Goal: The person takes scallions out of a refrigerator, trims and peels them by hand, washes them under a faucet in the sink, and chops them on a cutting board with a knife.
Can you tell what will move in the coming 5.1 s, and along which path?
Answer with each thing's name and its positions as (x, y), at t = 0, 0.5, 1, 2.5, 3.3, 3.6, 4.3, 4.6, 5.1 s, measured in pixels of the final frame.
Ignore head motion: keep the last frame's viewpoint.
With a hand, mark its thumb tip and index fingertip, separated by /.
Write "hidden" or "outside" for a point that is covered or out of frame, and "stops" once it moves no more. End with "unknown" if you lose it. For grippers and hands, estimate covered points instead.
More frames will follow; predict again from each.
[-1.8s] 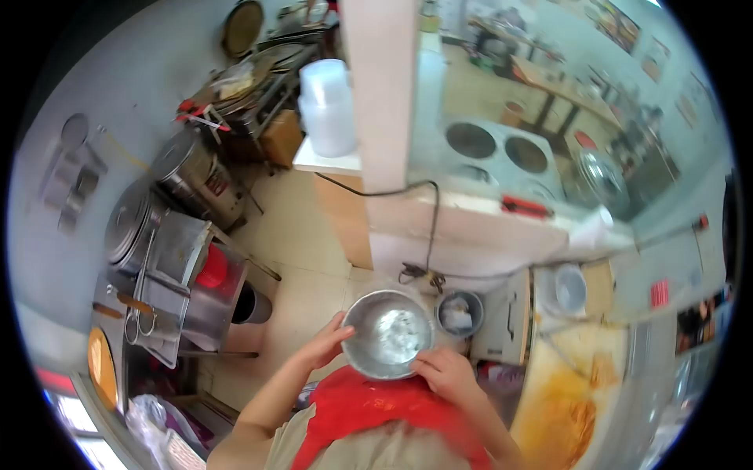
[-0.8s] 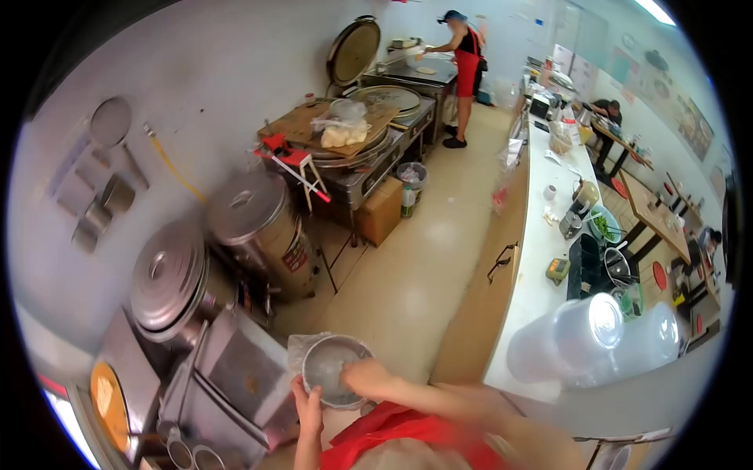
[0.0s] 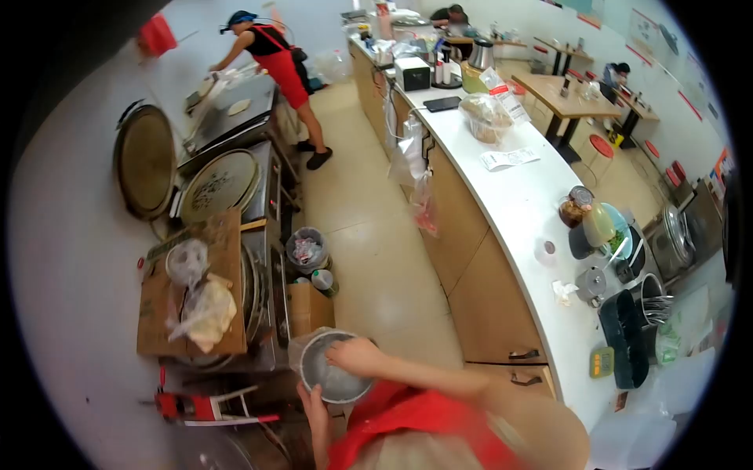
small steel bowl: (337, 367) (323, 155) (302, 87) (314, 28) (324, 16) (340, 12) (385, 10) stops
thin clear plastic liner bag: (329, 362) (319, 125) (298, 67) (310, 18) (322, 8) (338, 5) outside (400, 3) hidden
left hand: (320, 384)/(309, 372) (302, 137)/(301, 137) (291, 71)/(289, 74) (307, 21)/(306, 22) (316, 6)/(316, 7) (336, 5)/(338, 7) (385, 1)/(385, 3) stops
right hand: (338, 362)/(330, 355) (335, 114)/(334, 108) (312, 61)/(311, 62) (314, 15)/(315, 15) (326, 7)/(327, 8) (342, 2)/(344, 3) outside (401, 3)/(402, 4) (422, 15)/(424, 17)

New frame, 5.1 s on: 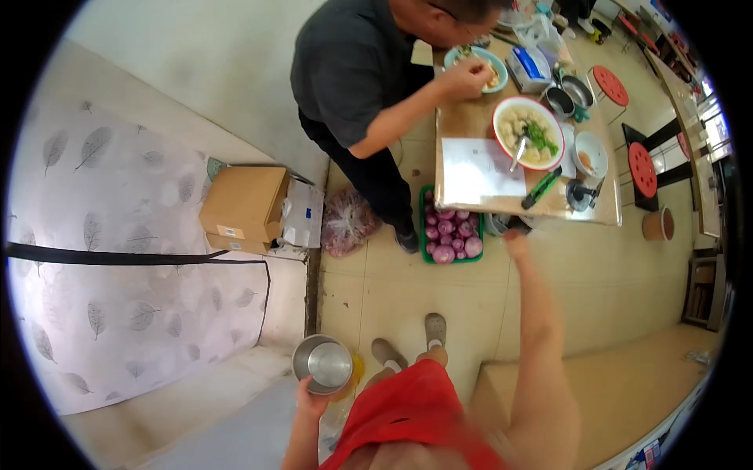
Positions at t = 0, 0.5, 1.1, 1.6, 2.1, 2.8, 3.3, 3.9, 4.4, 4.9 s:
small steel bowl: (322, 364) (174, 361) (90, 303) (78, 325) (66, 278) (64, 254) (64, 253) (64, 253) (64, 253) hidden
leaf-print curtain panel: (135, 327) (135, 327) (69, 363) (91, 399) hidden hidden hidden hidden (102, 332) (102, 332)
leaf-print curtain panel: (118, 188) (118, 188) (89, 110) (80, 146) hidden hidden hidden hidden (92, 199) (92, 199)
cleaver with wooden handle: hidden hidden hidden (85, 254) (85, 254) (85, 254) (84, 252) (81, 221) hidden hidden
left hand: (310, 377)/(320, 366) (157, 363)/(153, 350) (81, 311)/(82, 310) (74, 332)/(78, 333) (65, 284)/(66, 284) (66, 281)/(68, 281) (69, 269)/(71, 270) (63, 260)/(64, 259) (62, 297)/(62, 296) (75, 357)/(79, 360)
right hand: (502, 235)/(506, 233) (228, 344)/(234, 338) (77, 238)/(78, 227) (72, 244)/(75, 243) (63, 268)/(64, 266) (62, 253)/(63, 254) (66, 264)/(67, 261) (66, 236)/(65, 234) (62, 271)/(62, 271) (70, 338)/(70, 341)

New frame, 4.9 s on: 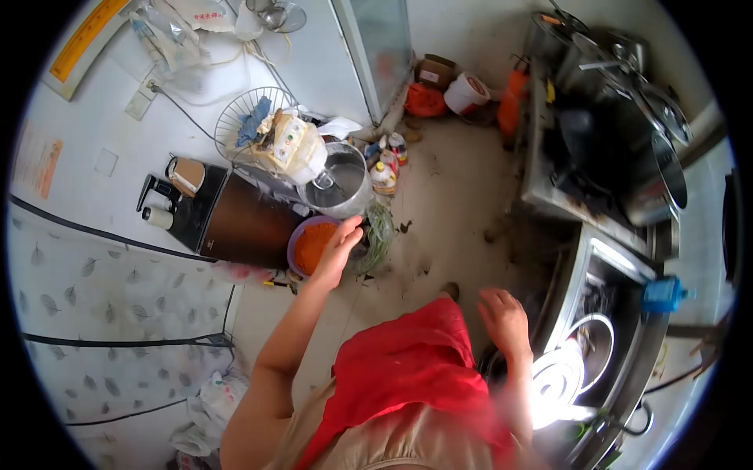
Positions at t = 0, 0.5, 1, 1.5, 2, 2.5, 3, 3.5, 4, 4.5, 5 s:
glass refrigerator door: (376, 47) (376, 47) outside outside outside (496, 89) stops
left hand: (359, 231)/(361, 220) (368, 8)/(361, 8) outside outside outside (386, 4)/(383, 7) outside outside outside outside outside
right hand: (484, 309)/(486, 297) (476, 57)/(473, 49) (434, 3)/(434, 2) outside outside (424, 4)/(425, 5) outside outside outside outside outside

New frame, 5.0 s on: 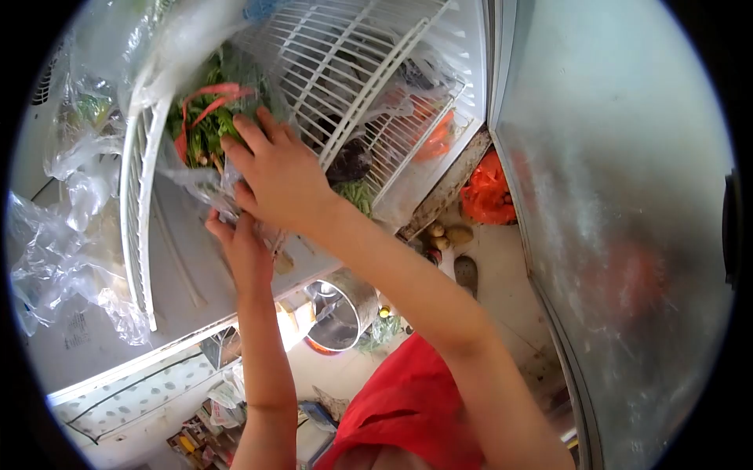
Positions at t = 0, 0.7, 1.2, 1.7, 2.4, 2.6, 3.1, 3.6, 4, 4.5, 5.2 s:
bagged bunch of cilantro: (218, 129) (284, 117) stops
translucent plastic bag of scallions: hidden (405, 214) (399, 186) (393, 185) (392, 188) (391, 191) (396, 191) stops
left hand: (243, 204)/(221, 197) (363, 236)/(357, 216) (400, 237)/(401, 234) (384, 200)/(384, 199) (374, 200)/(376, 196) (381, 210)/(384, 209) (395, 202)/(398, 197) (392, 204)/(395, 201) (393, 203)/(395, 201) (396, 201)/(383, 193) (396, 200)/(392, 187)
right hand: (241, 184)/(230, 138) (445, 190)/(454, 180) (397, 204)/(390, 193) (393, 196)/(394, 194) (393, 190)/(392, 186) (391, 190)/(390, 187) (398, 196)/(396, 193) (396, 181)/(399, 179) (395, 168)/(398, 163) (396, 190)/(395, 188) (418, 191)/(421, 190)

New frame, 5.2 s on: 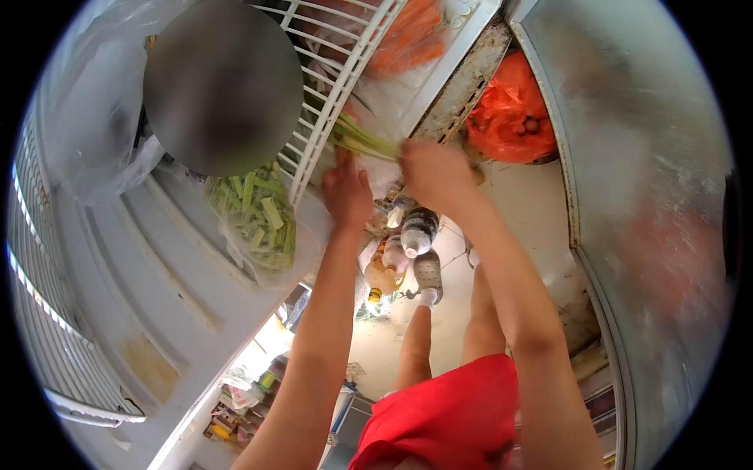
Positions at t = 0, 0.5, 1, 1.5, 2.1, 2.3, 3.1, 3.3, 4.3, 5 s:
glass refrigerator door: (647, 206) (647, 206) (647, 206) hidden hidden hidden outside stops
translucent plastic bag of scallions: (367, 141) (389, 166) (389, 166) (389, 166) hidden hidden hidden hidden hidden hidden
bunch of scallions: (362, 141) (408, 317) outside outside outside outside outside outside outside outside
left hand: (363, 176)/(352, 152) (433, 309)/(432, 299) outside outside outside outside outside outside outside outside
right hand: (406, 166)/(412, 160) (461, 428)/(470, 419) unknown

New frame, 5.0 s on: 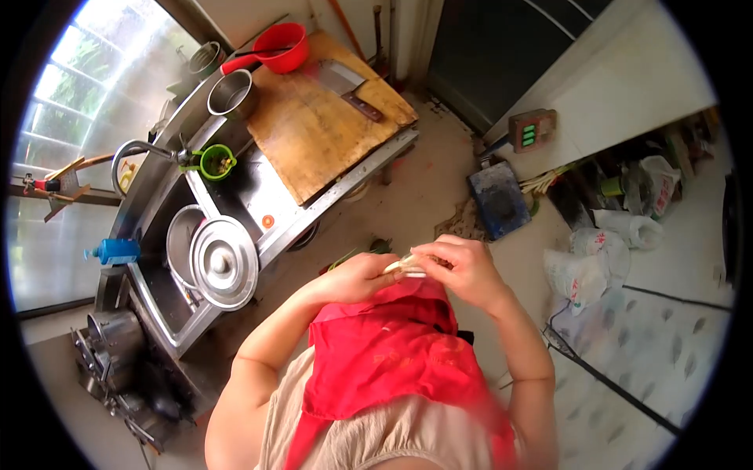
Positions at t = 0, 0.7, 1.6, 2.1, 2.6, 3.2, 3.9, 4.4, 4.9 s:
bunch of scallions: (382, 268) (405, 126) (403, 92) (300, 145) (170, 225) (154, 213) (135, 219) stops
metal faucet lever: (184, 142) (184, 142) (184, 142) (184, 142) (184, 142) (172, 148) (127, 193) stops
left hand: (401, 278)/(399, 277) (413, 120)/(413, 134) (385, 76)/(393, 78) (235, 155)/(240, 147) (153, 227)/(156, 214) (145, 214)/(145, 207) (125, 220)/(127, 214) (138, 226)/(138, 223) (136, 234)/(137, 226)
right hand: (426, 261)/(424, 257) (423, 88)/(417, 94) (418, 46)/(407, 27) (331, 150)/(324, 152) (185, 226)/(191, 227) (164, 155)/(157, 153) (132, 222)/(136, 224) stops

